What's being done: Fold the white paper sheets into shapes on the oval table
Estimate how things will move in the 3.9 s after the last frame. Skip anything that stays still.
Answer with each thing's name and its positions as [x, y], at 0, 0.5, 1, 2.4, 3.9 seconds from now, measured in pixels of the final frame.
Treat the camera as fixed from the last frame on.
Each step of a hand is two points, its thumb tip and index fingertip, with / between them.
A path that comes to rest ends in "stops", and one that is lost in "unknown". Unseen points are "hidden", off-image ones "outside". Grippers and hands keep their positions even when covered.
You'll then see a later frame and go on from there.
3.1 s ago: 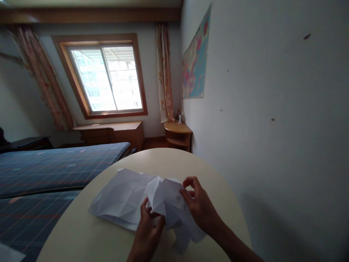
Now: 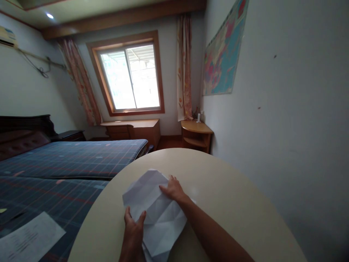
creased white paper sheet: [155, 211] [170, 215] [174, 217] [162, 211] [130, 180]
stack of creased white paper sheets: [152, 217] [168, 219] [173, 219] [161, 214] [129, 183]
left hand: [141, 210]/[129, 205] [151, 202]/[147, 199] [155, 199]/[148, 193] unknown

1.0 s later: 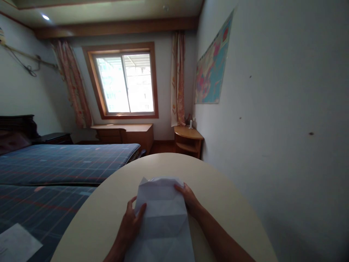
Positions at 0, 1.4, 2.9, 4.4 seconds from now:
creased white paper sheet: [161, 218] [150, 213] [119, 185] [119, 186]
stack of creased white paper sheets: [160, 221] [148, 215] [118, 187] [119, 189]
right hand: [175, 186]/[173, 183] [177, 192]/[180, 191] [165, 186]/[166, 176] [175, 204]/[175, 189]

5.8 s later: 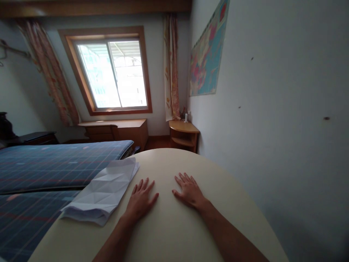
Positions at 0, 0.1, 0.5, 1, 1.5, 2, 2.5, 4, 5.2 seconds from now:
creased white paper sheet: [103, 191] [103, 191] [101, 189] [101, 187] [102, 186] [104, 182] [118, 181] [166, 213] [166, 209]
left hand: [157, 194]/[154, 181] [157, 194]/[154, 181] [136, 183]/[135, 176] [120, 188]/[120, 192] [123, 186]/[123, 190] [122, 179]/[120, 180] [145, 184]/[145, 185] [153, 196]/[151, 186] [157, 201]/[158, 190]

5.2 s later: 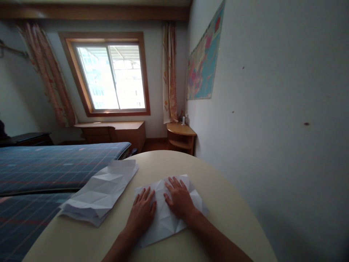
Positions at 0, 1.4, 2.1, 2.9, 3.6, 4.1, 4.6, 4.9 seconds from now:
creased white paper sheet: [162, 210] [162, 198] [161, 195] [157, 216] [160, 215] [164, 210] [163, 203] [164, 205]
left hand: [154, 202]/[155, 191] [157, 206]/[155, 193] [155, 205]/[152, 192] [146, 204]/[151, 191] [147, 202]/[151, 195] [148, 195]/[149, 195] [143, 186]/[141, 187] [144, 186]/[141, 186]
right hand: [164, 196]/[164, 184] [166, 203]/[167, 188] [165, 201]/[169, 186] [171, 219]/[165, 196] [167, 222]/[168, 192] [174, 201]/[175, 198] [181, 180]/[182, 185] [180, 180]/[180, 184]

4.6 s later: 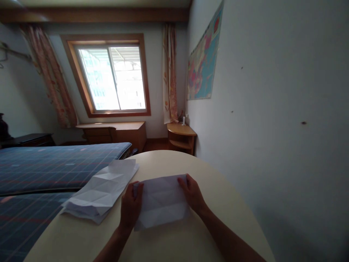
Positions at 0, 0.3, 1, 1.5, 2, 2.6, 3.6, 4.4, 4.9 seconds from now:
creased white paper sheet: [162, 201] [163, 203] [170, 201] [169, 199] [167, 200] [163, 203] [165, 201] [160, 197] [162, 199]
left hand: [142, 184]/[140, 185] [143, 185]/[141, 184] [158, 197]/[159, 190] [161, 214]/[159, 197] [152, 210]/[154, 194] [156, 207]/[156, 192] [154, 205]/[156, 193] [158, 218]/[161, 202] [153, 210]/[161, 205]
right hand: [180, 178]/[181, 184] [179, 179]/[179, 182] [181, 187]/[180, 182] [160, 194]/[160, 181] [157, 207]/[156, 192] [165, 197]/[168, 183] [173, 199]/[176, 185] [171, 230]/[165, 199] [181, 191]/[175, 186]

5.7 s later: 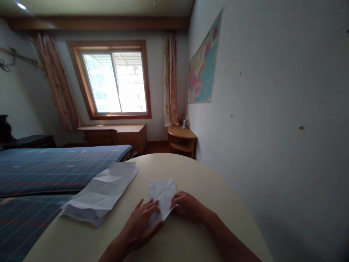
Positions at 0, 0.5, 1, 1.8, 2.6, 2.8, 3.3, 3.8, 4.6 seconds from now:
left hand: [161, 223]/[162, 214] [154, 210]/[158, 207] [151, 205]/[152, 199] [152, 214]/[154, 200] [158, 211]/[156, 198] [155, 208]/[152, 199] [149, 207]/[150, 196] [154, 214]/[154, 196] [155, 214]/[160, 207]
right hand: [172, 213]/[170, 212] [171, 206]/[167, 199] [169, 206]/[162, 199] [157, 220]/[156, 202] [168, 219]/[167, 203] [159, 224]/[155, 206] [170, 235]/[160, 213] [172, 228]/[162, 209] [175, 201]/[174, 200]

